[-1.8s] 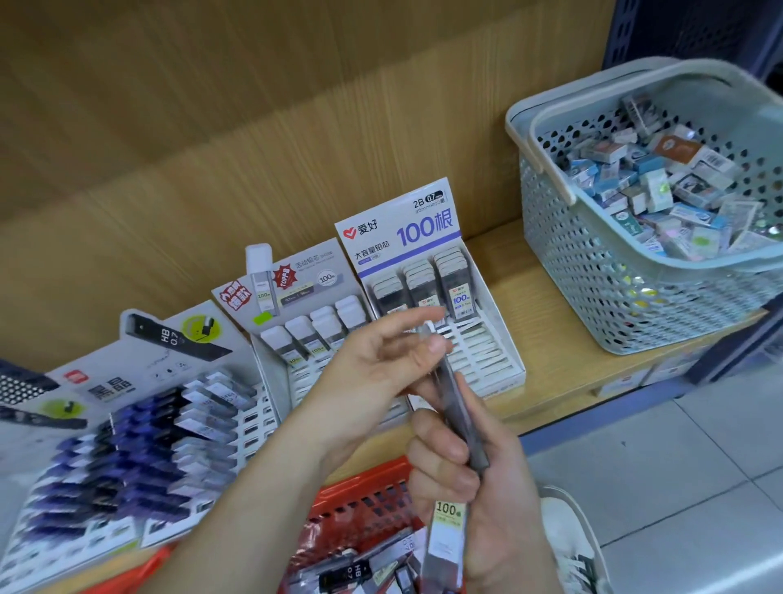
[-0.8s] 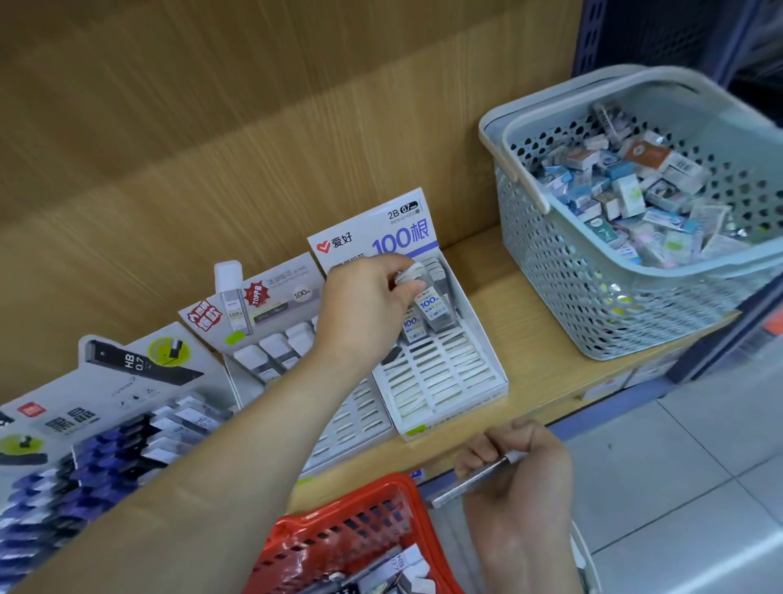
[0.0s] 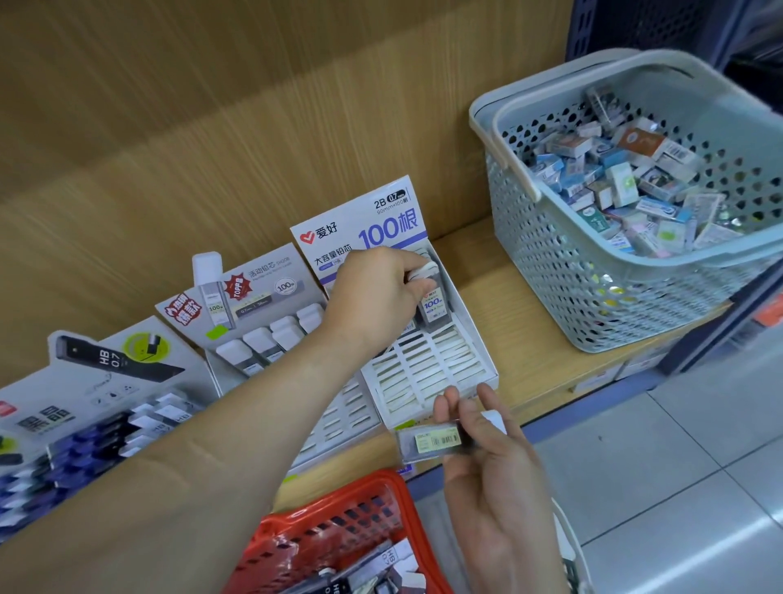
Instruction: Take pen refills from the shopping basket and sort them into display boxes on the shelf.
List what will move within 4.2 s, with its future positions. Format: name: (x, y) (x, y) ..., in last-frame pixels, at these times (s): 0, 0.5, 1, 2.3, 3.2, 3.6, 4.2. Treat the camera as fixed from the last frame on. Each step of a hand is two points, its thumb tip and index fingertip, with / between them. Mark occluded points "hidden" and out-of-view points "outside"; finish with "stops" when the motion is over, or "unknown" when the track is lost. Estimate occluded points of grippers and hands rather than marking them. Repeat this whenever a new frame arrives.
white-capped refill case with yellow label: (449, 436) (442, 428) (435, 441) (262, 358) (254, 360) stops
left hand: (433, 271)/(425, 259) (438, 282)/(426, 263) (451, 344)/(465, 345) (239, 347)/(240, 328) (216, 366)/(234, 347) outside outside
right hand: (453, 405)/(467, 381) (453, 401)/(473, 377) (440, 374)/(405, 386) (324, 460)/(300, 434) (325, 466)/(304, 433) outside outside

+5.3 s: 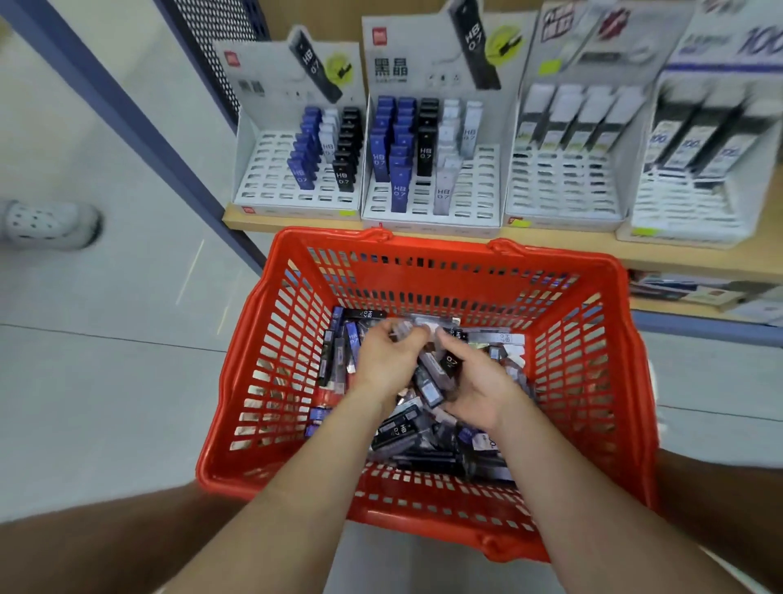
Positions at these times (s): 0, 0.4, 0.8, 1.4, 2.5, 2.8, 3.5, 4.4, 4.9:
pale lavender HB refill case: hidden hidden (403, 259) (397, 196) (469, 137) stops
black HB refill case: hidden hidden hidden (463, 258) (502, 231) (499, 229) (494, 207) (458, 211) (375, 177)
white-capped refill case with yellow label: hidden hidden (466, 267) (494, 183) (546, 194) (544, 191) (531, 196) (497, 171) (448, 174)
black HB refill case: (448, 365) (448, 344) (479, 297) (496, 226) (532, 228) (532, 226) (539, 214) (502, 201) (455, 202)
left hand: (432, 325)/(422, 335) (419, 270)/(418, 272) (373, 225)/(381, 219) (366, 176)/(374, 145) (474, 103)/(483, 100) (470, 106)/(476, 106) (468, 151)/(465, 100) (483, 226)/(477, 173) (368, 162)/(373, 137)
right hand: (433, 333)/(418, 342) (418, 288)/(398, 306) (434, 276)/(417, 270) (435, 210)/(450, 187) (523, 171)/(516, 181) (522, 170)/(514, 179) (519, 169)/(501, 170) (456, 175)/(459, 155) (401, 176)/(416, 165)

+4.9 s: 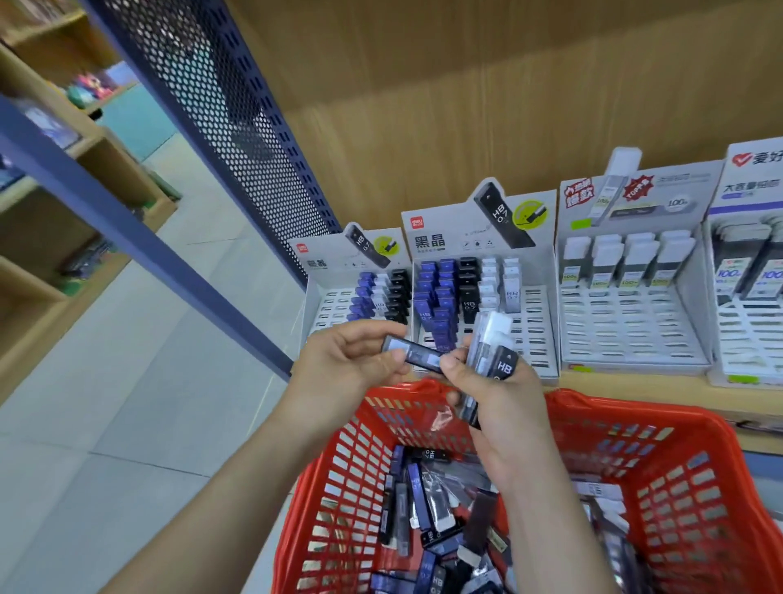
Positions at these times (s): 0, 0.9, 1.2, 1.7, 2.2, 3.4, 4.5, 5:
black HB refill case: (416, 355) (385, 342) (391, 340) (394, 342) (394, 342) (394, 342) hidden hidden
pale lavender HB refill case: hidden hidden hidden hidden (418, 363) (347, 291) (512, 297) (514, 301)
white-capped refill case with yellow label: (485, 353) (464, 392) (466, 390) (466, 386) (453, 395) (429, 386) (598, 336) (590, 333)
pale lavender HB refill case: hidden hidden hidden hidden hidden (446, 380) (622, 340) (611, 346)
black HB refill case: (495, 380) (481, 405) (485, 403) (487, 402) (478, 410) (460, 415) (620, 383) (618, 387)
left hand: (404, 356)/(409, 332) (381, 327)/(372, 342) (389, 328)/(384, 336) (386, 329)/(391, 334) (430, 350)/(414, 338) (324, 276)/(340, 264) (509, 278)/(521, 268) (509, 281)/(517, 285)
right hand: (439, 358)/(452, 345) (435, 389)/(431, 378) (440, 389)/(429, 368) (436, 379)/(426, 361) (426, 386)/(407, 376) (416, 388)/(409, 381) (593, 327)/(570, 329) (578, 338)/(568, 346)

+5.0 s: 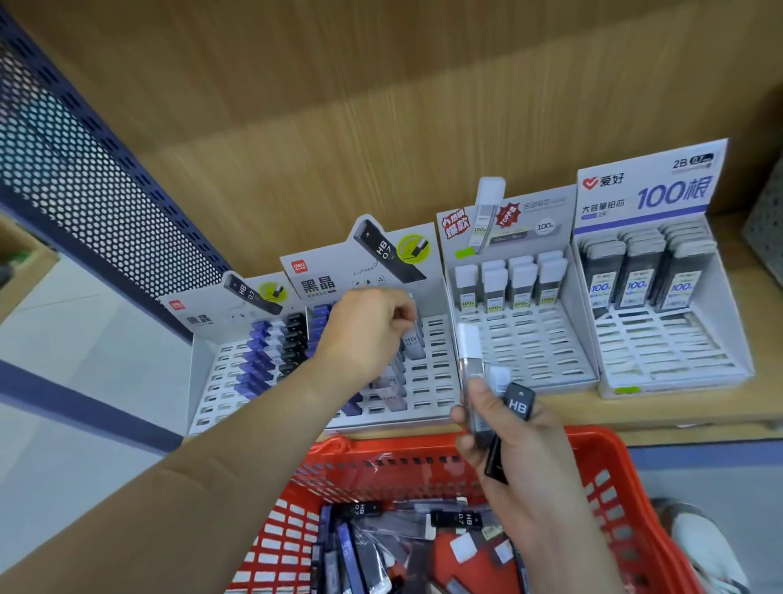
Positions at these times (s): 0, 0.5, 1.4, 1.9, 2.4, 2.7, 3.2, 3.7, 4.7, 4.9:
white-capped refill case with yellow label: (473, 377) (450, 383) (464, 289) (467, 291) stops
pale lavender HB refill case: (498, 386) (527, 391) (576, 400) (579, 400) (564, 400) (559, 398) (508, 394) (454, 414) (261, 360) (267, 363)
black HB refill case: (509, 431) (507, 438) (587, 440) (594, 442) (580, 446) (583, 438) (555, 434) (515, 420) (349, 457) (341, 460)
left hand: (404, 318)/(413, 321) (428, 347)/(433, 327) (467, 265)/(461, 260) (475, 269)/(466, 266) (474, 270)/(468, 266) (466, 276)/(467, 281) (514, 374)/(500, 367) (446, 412)/(424, 416) (241, 346)/(242, 363) (253, 351)/(256, 357)
right hand: (465, 382)/(458, 391) (471, 378)/(433, 381) (571, 375)/(541, 364) (579, 382)/(534, 363) (554, 393)/(531, 364) (571, 369)/(524, 359) (556, 362)/(492, 376) (479, 382)/(474, 419) (336, 438)/(311, 448) (330, 441)/(301, 449)

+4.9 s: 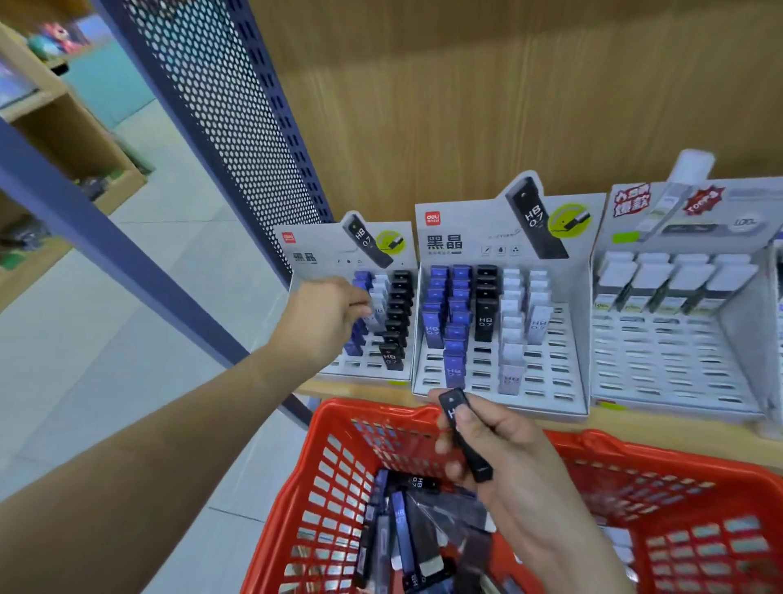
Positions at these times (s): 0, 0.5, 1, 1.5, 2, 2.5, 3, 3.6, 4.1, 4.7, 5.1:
black HB refill case: (466, 434) (445, 430) (436, 401) (396, 412) (296, 300) (330, 273) (341, 282) stops
left hand: (364, 300)/(363, 308) (365, 299)/(372, 301) (416, 413)/(408, 410) (379, 390)/(381, 379) (284, 284)/(290, 278) (324, 261)/(328, 252) (337, 266)/(350, 258) (336, 272)/(347, 264) (326, 261)/(339, 256) outside/(417, 580) outside
right hand: (450, 410)/(426, 411) (448, 410)/(430, 408) (447, 395)/(461, 372) (405, 395)/(393, 394) (373, 379)/(359, 323) (375, 357)/(355, 308) (377, 366)/(360, 302) (381, 365)/(363, 304) (378, 380)/(350, 345) outside/(579, 584) outside

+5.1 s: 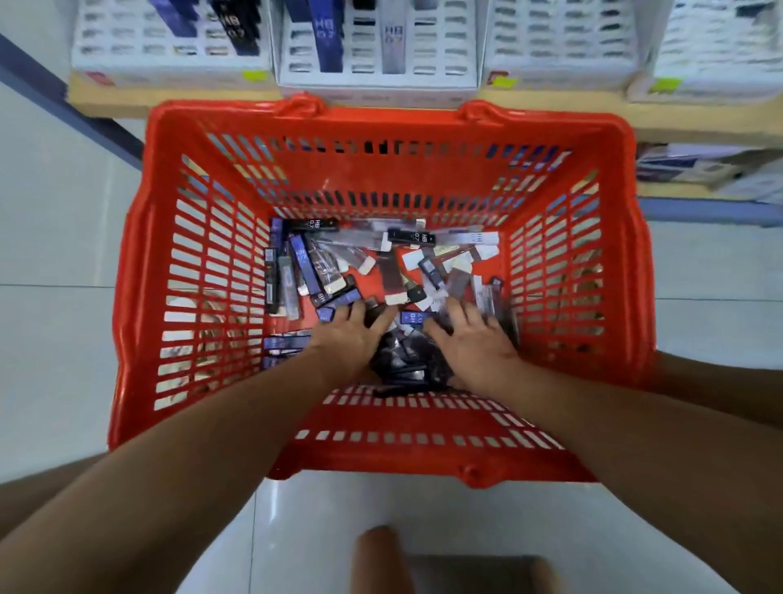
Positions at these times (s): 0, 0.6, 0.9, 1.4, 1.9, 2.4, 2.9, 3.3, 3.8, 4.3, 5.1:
black refill case with barcode label: hidden (356, 313) (343, 279) (376, 241) (336, 152) (347, 141) (237, 92) outside outside outside outside
bunch of clear and black refill cases: hidden (429, 310) (425, 301) (415, 239) (398, 221) (391, 200) (321, 160) (292, 66) (262, 71) (258, 60) (244, 42)
pale lavender HB refill case: hidden hidden (327, 267) (352, 227) (302, 154) (284, 117) (196, 90) (191, 87) (188, 85) (187, 48) (174, 36)
left hand: (382, 377)/(392, 298) (355, 322)/(360, 301) (343, 270)/(324, 255) (371, 235)/(388, 233) (321, 131)/(347, 141) (344, 102)/(353, 145) (241, 9)/outside outside outside outside outside
right hand: (459, 369)/(431, 312) (430, 327)/(430, 321) (423, 265)/(427, 280) (401, 192)/(397, 214) (340, 137)/(330, 155) (337, 120)/(313, 134) (237, 89)/(237, 97) (179, 3)/(209, 6) (181, 67)/(211, 41) (173, 20)/outside (165, 5)/outside

